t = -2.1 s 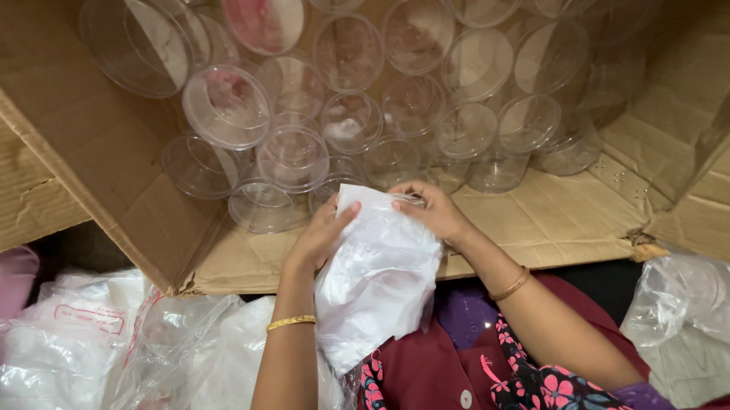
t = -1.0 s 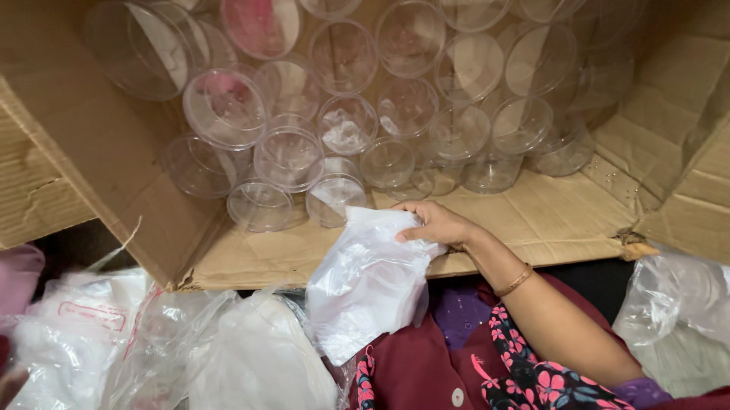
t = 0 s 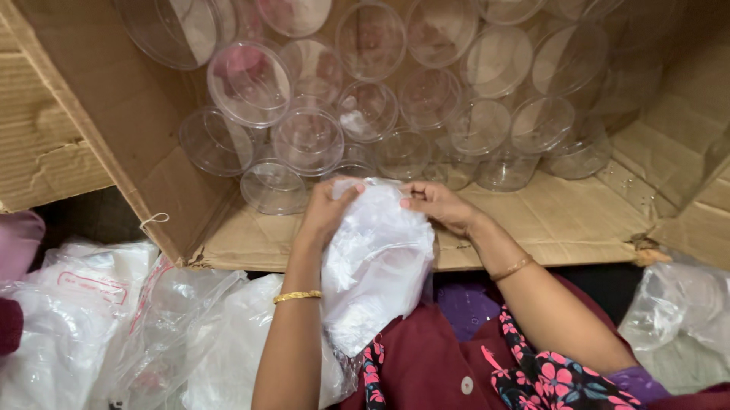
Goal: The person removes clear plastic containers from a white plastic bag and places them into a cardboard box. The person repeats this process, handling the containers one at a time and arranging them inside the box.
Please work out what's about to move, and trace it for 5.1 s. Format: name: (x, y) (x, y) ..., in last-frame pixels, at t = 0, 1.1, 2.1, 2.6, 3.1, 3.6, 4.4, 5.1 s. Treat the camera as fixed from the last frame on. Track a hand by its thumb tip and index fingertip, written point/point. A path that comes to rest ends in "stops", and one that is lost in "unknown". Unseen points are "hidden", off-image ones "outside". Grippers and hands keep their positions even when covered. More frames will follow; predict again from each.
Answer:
bundle of white plastic bags: (376, 262) (366, 274) (338, 287) (356, 287) (378, 271) (387, 266) (402, 280) (453, 248)
clear round plastic container: (348, 169) (348, 169) (348, 169) (375, 182) (404, 183) (419, 188) (450, 301) hidden
thin clear plastic bag: hidden (390, 207) (380, 222) (378, 220) (397, 205) (409, 203) (422, 276) (611, 313)
left hand: (363, 190)/(364, 185) (358, 189)/(367, 193) (332, 217)/(330, 220) (342, 207)/(338, 213) (367, 176)/(361, 180) (382, 176)/(378, 184) (450, 185)/(449, 179) (465, 141)/(486, 140)
right hand: (399, 206)/(389, 196) (426, 174)/(419, 171) (430, 186)/(430, 190) (412, 187)/(404, 174) (435, 179)/(431, 170) (433, 180)/(427, 177) (465, 213)/(430, 233) (526, 213)/(527, 176)

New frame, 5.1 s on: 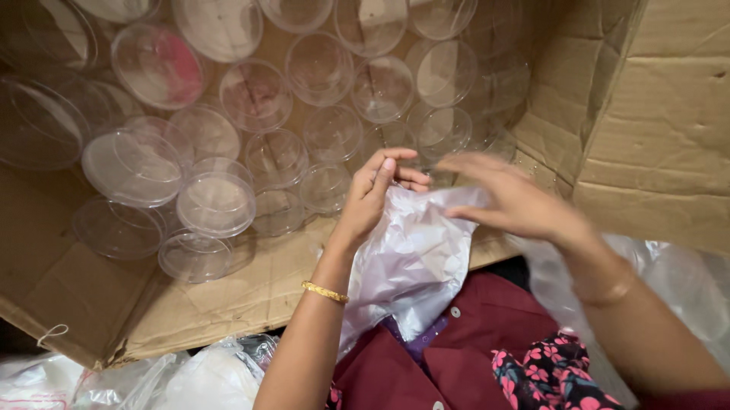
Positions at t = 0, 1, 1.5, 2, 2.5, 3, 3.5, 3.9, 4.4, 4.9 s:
bundle of white plastic bags: (405, 260) (385, 287) (390, 292) (404, 297) (405, 313) (406, 307) (402, 314) (396, 318) (396, 281) (426, 277)
clear round plastic container: (388, 142) (388, 142) (388, 142) (388, 142) (397, 172) (392, 182) (388, 189) (386, 224) (519, 298) hidden
thin clear plastic bag: hidden (451, 222) (419, 228) (422, 226) (407, 219) (405, 231) (396, 228) (399, 244) (505, 296) (610, 332)
left hand: (388, 159)/(408, 152) (342, 194)/(346, 206) (382, 201)/(389, 201) (381, 221)/(384, 218) (378, 221)/(372, 220) (366, 228)/(365, 221) (350, 197)/(354, 199) (353, 225)/(351, 222) (428, 190)/(427, 191) (401, 169)/(424, 184)
right hand: (458, 212)/(453, 177) (487, 185)/(466, 194) (429, 206)/(424, 204) (452, 186)/(440, 198) (432, 170)/(428, 158) (446, 200)/(433, 184) (419, 186)/(415, 184) (402, 197)/(404, 201) (534, 273)/(485, 262) (511, 235)/(504, 213)

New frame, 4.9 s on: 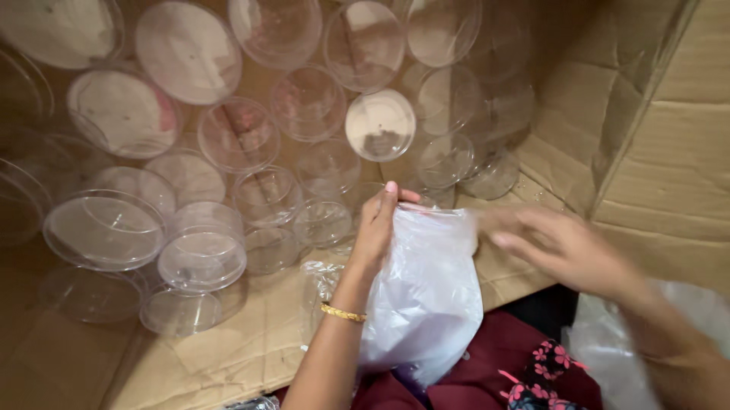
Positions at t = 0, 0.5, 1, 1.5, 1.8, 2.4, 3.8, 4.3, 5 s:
bundle of white plastic bags: (422, 294) (417, 300) (399, 301) (398, 308) (395, 316) (393, 312) (417, 295) (390, 303) (383, 319)
clear round plastic container: (380, 125) (380, 125) (380, 125) (380, 142) (384, 215) (389, 236) hidden hidden hidden
clear round plastic container: hidden hidden hidden hidden (365, 179) (365, 179) (365, 179) (365, 179) (380, 189)
thin clear plastic bag: hidden hidden (427, 221) (403, 189) (392, 237) (394, 247) hidden hidden hidden
thin clear plastic bag: hidden hidden hidden hidden hidden hidden hidden (409, 246) (385, 223)
left hand: (392, 185)/(416, 198) (403, 219)/(409, 217) (372, 202)/(372, 213) (351, 181)/(359, 195) (349, 216)/(352, 203) (353, 225)/(350, 230) (385, 215)/(386, 213) (349, 214)/(355, 225) (348, 210)/(344, 211)
right hand: (505, 250)/(498, 225) (432, 210)/(421, 207) (475, 171)/(468, 171) (436, 132)/(421, 119) (430, 212)/(419, 197) (407, 205)/(405, 208) (429, 212)/(424, 213) (462, 209)/(449, 217) (428, 188)/(420, 178)

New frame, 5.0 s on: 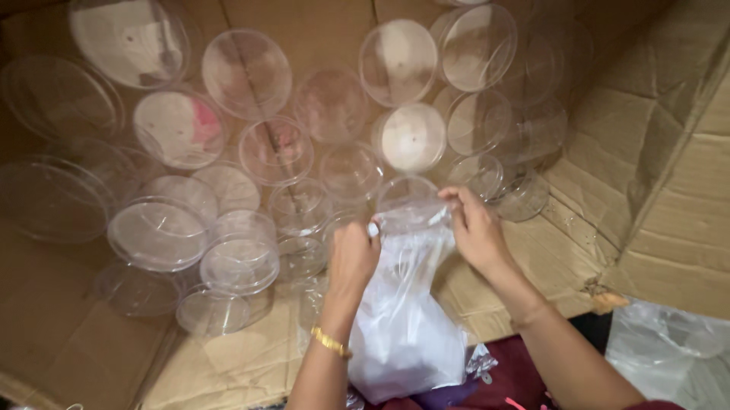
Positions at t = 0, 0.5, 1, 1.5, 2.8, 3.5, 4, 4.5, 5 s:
bundle of white plastic bags: (405, 336) (415, 333) (415, 322) (416, 332) (440, 324) (416, 330) (407, 323) (415, 333) (406, 344)
clear round plastic container: (408, 205) (422, 227) (421, 220) (435, 259) hidden hidden hidden hidden hidden
clear round plastic container: hidden hidden hidden (399, 216) (399, 216) (399, 216) (402, 223) (418, 241) (418, 274)
thin clear plastic bag: (411, 239) (426, 254) (426, 235) (435, 270) hidden hidden hidden hidden hidden
thin clear plastic bag: hidden hidden hidden hidden hidden (457, 281) (410, 253) (426, 266) (426, 296)
left hand: (375, 224)/(370, 225) (386, 232)/(383, 229) (386, 208)/(389, 206) (390, 230)/(390, 224) (422, 242)/(422, 240) (395, 258)/(391, 268) (375, 254)/(373, 248) (383, 254)/(384, 251) (380, 264)/(379, 265)
right hand: (456, 206)/(448, 196) (470, 235)/(452, 209) (455, 207)/(446, 202) (447, 218)/(430, 226) (461, 245)/(455, 238) (513, 241)/(487, 241) (404, 216)/(409, 212) (462, 238)/(445, 218) (434, 261)/(426, 255)

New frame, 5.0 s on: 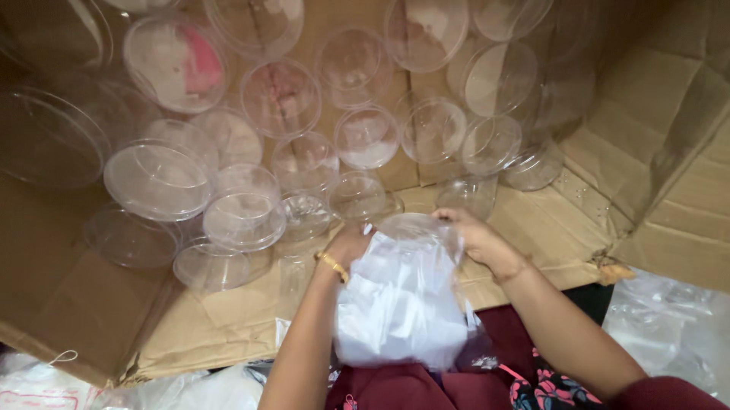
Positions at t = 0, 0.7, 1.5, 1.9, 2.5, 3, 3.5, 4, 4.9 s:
bundle of white plastic bags: (399, 313) (393, 300) (404, 328) (160, 346) (324, 341) (333, 332) (348, 343) (337, 349) (338, 352)
clear round plastic container: (417, 245) (435, 279) (493, 289) (517, 235) (370, 252) (372, 252) (426, 285) (427, 299) (426, 308)
thin clear plastic bag: (422, 268) (406, 273) (456, 281) hidden hidden hidden hidden hidden hidden
left hand: (377, 234)/(376, 236) (403, 195)/(399, 189) (373, 268)/(388, 247) (110, 299)/(112, 277) (344, 243)/(352, 219) (346, 242)/(356, 217) (393, 277)/(388, 229) (411, 292)/(402, 232) (409, 297)/(402, 236)
right hand: (433, 234)/(424, 227) (449, 293)/(414, 284) (512, 308)/(495, 306) (514, 255)/(497, 226) (410, 215)/(397, 206) (455, 240)/(451, 224) (439, 292)/(443, 229) (447, 324)/(456, 224) (440, 329)/(436, 237)

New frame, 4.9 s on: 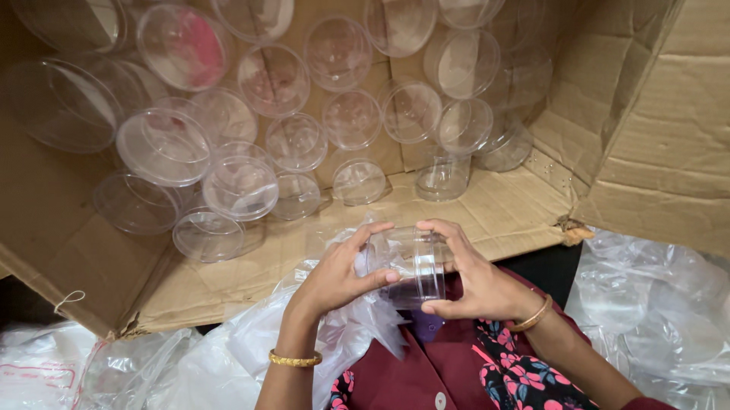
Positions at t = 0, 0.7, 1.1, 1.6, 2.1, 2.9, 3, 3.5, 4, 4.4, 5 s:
bundle of white plastic bags: (331, 328) (327, 322) (362, 335) (313, 349) (309, 334) (340, 337) stops
clear round plastic container: (406, 265) (485, 271) (510, 292) (510, 292) (510, 292) (510, 292) (510, 292) (510, 278) (484, 266) (478, 278) (496, 291)
thin clear plastic bag: hidden hidden (418, 276) (423, 348) (446, 361) (589, 333) (565, 325) (568, 288) (488, 286) (453, 280) (458, 306)
left hand: (397, 279)/(390, 225) (364, 271)/(363, 225) (360, 303)/(370, 285) (310, 395)/(366, 365) (409, 310)/(420, 305) (448, 353)/(444, 349) (443, 349)/(442, 342) (431, 302)/(437, 296) (410, 247)/(407, 245) (411, 260)/(406, 250) (431, 252)/(431, 244)
right hand: (427, 310)/(422, 225) (481, 321)/(453, 231) (462, 267)/(462, 222) (457, 316)/(426, 298) (441, 298)/(429, 302) (556, 330)/(548, 303) (548, 330)/(543, 301) (526, 316)/(535, 286) (504, 258)/(496, 241) (491, 251)/(481, 251) (490, 260)/(480, 253)

